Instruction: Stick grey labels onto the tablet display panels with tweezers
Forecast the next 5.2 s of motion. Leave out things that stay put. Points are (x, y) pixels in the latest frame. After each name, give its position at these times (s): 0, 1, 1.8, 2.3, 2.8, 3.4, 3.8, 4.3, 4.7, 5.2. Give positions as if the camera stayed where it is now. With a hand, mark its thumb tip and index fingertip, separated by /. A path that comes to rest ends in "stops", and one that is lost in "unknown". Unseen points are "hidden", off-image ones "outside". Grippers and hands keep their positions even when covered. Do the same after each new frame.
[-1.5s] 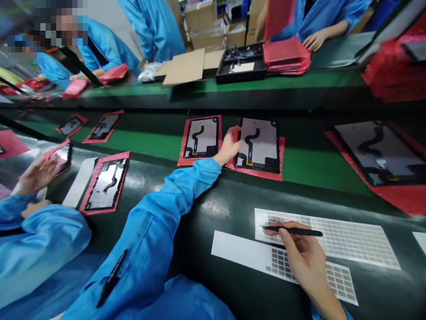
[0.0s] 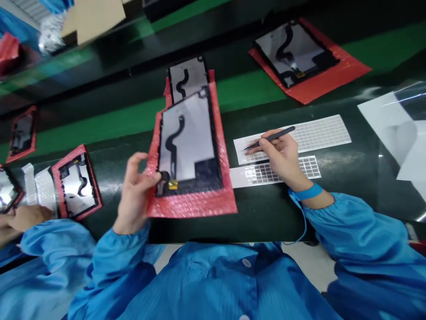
black tweezers: (272, 138) (283, 171) (280, 170) (282, 156) (251, 135) (252, 134) (253, 132) (274, 135) stops
display panel on red bubble wrap: (188, 147) (209, 163) stops
small grey label: hidden (253, 181) (252, 180) (257, 172) (228, 153) (230, 153) (230, 151) hidden hidden hidden
left hand: (164, 172)/(149, 153) (254, 219)/(255, 188) (254, 218)/(256, 188) (259, 221)/(254, 188) (233, 178)/(234, 161) (233, 178)/(234, 159) (234, 178)/(234, 157) (249, 183)/(247, 159) (252, 188)/(250, 161) (254, 190)/(250, 161)
right hand: (259, 139)/(263, 136) (267, 178)/(268, 170) (267, 177)/(267, 170) (271, 163)/(271, 158) (241, 143)/(243, 137) (241, 145)/(241, 138) (243, 142)/(245, 135) (261, 148)/(263, 136) (260, 151)/(260, 139) (260, 145)/(260, 137)

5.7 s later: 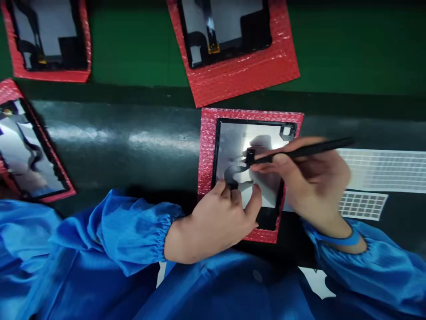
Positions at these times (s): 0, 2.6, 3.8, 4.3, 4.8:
black tweezers: (301, 152) (392, 165) (389, 159) (382, 163) (377, 165)
display panel on red bubble wrap: (252, 171) (327, 16) hidden hidden hidden
display panel on red bubble wrap: (226, 27) (226, 27) (114, 0) outside (183, 89)
left hand: (254, 219)/(256, 185) (255, 21)/outside outside unknown
right hand: (275, 157)/(287, 150) (372, 163)/(368, 158) (376, 156)/(367, 148) (364, 161)/(362, 151) (357, 161)/(361, 155)

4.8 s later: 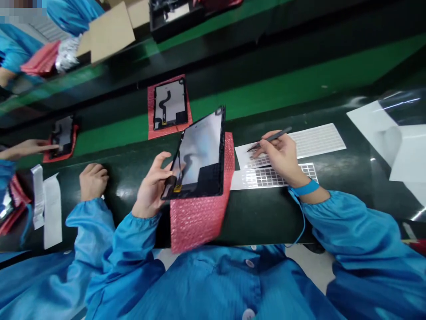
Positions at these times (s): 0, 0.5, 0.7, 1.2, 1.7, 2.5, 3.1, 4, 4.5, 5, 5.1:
black tweezers: (270, 140) (279, 140) (283, 157) (281, 159) (280, 157) (279, 160) (245, 144) (244, 138) stops
display panel on red bubble wrap: (165, 135) (200, 158) (199, 157) (204, 159) stops
right hand: (257, 140)/(263, 138) (265, 145)/(270, 141) (272, 162)/(274, 156) (270, 165)/(272, 160) (269, 161)/(271, 159) (268, 166)/(271, 161) (236, 146)/(242, 143) (235, 144)/(238, 139) stops

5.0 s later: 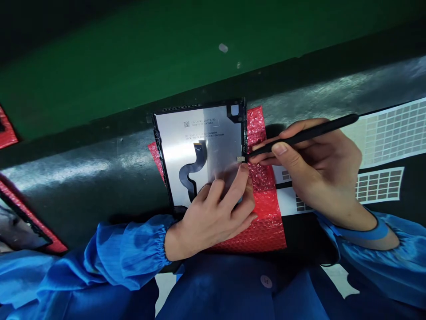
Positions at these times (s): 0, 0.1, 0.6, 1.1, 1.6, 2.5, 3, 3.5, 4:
black tweezers: (303, 136) (303, 136) (310, 134) (392, 164) (359, 167) (358, 164) (368, 154) (245, 166) (229, 138)
display panel on red bubble wrap: (202, 161) (202, 161) (202, 161) (202, 161) (202, 161) (202, 161) (202, 161) (229, 166) (239, 166)
left hand: (251, 211)/(248, 184) (250, 211)/(247, 184) (251, 211)/(246, 185) (264, 222)/(261, 185) (282, 232)/(278, 189) (282, 230)/(277, 189) (285, 233)/(278, 189) (243, 226)/(238, 181) (233, 207)/(246, 176)
right hand: (271, 149)/(280, 135) (272, 148)/(280, 135) (279, 143)/(291, 131) (329, 173)/(352, 156) (314, 179)/(329, 163) (314, 174)/(329, 161) (330, 164)/(343, 153) (218, 167)/(229, 157) (210, 140)/(217, 136)

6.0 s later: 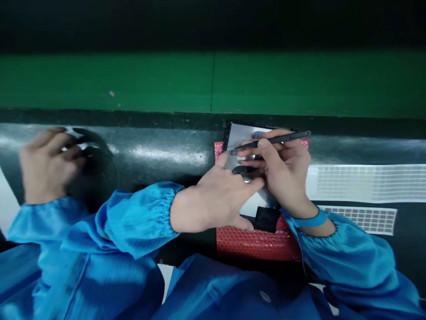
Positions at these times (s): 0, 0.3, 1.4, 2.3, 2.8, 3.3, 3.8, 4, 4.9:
black tweezers: (272, 141) (328, 142) (335, 169) (336, 175) (360, 178) (400, 185) (381, 181) (340, 200) (324, 198)
display panel on red bubble wrap: (256, 173) (240, 168) (227, 122) (171, 112) stops
display panel on red bubble wrap: hidden (395, 67) (395, 67) (395, 67) (338, 70) (310, 69) (244, 195) (238, 189) (234, 182)
left hand: (220, 202)/(235, 166) (144, 151)/(156, 141) (199, 109)/(181, 94) (335, 86)/(319, 90) (336, 41)/(320, 48) (285, 64)/(271, 14) (223, 198)/(211, 161) (222, 197)/(216, 171) (269, 238)/(274, 211)
right hand: (258, 138)/(264, 137) (307, 143)/(317, 135) (326, 169)/(324, 162) (336, 175)/(326, 167) (359, 178)/(349, 172) (390, 179)/(381, 173) (366, 179)/(363, 171) (325, 200)/(326, 193) (307, 199)/(311, 194)

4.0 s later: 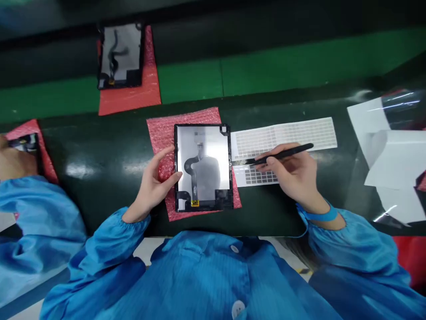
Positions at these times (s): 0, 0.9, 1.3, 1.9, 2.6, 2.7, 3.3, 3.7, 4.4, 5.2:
black tweezers: (282, 155) (274, 159) (278, 149) (254, 142) (255, 141) (255, 141) (267, 141) stops
small grey label: hidden hidden (252, 166) (228, 159) stops
left hand: (183, 173)/(174, 147) (236, 210)/(239, 185) (237, 210)/(239, 185) (230, 184)/(228, 163) (232, 185)/(230, 160) (233, 185)/(230, 160) (233, 184)/(232, 159) (236, 188)/(237, 163) stops
right hand: (268, 157)/(271, 153) (261, 164)/(265, 159) (266, 153)/(269, 148) (244, 146)/(247, 142) (243, 147)/(245, 141) (243, 148)/(245, 141) (252, 153)/(255, 140) (251, 155)/(252, 142) stops

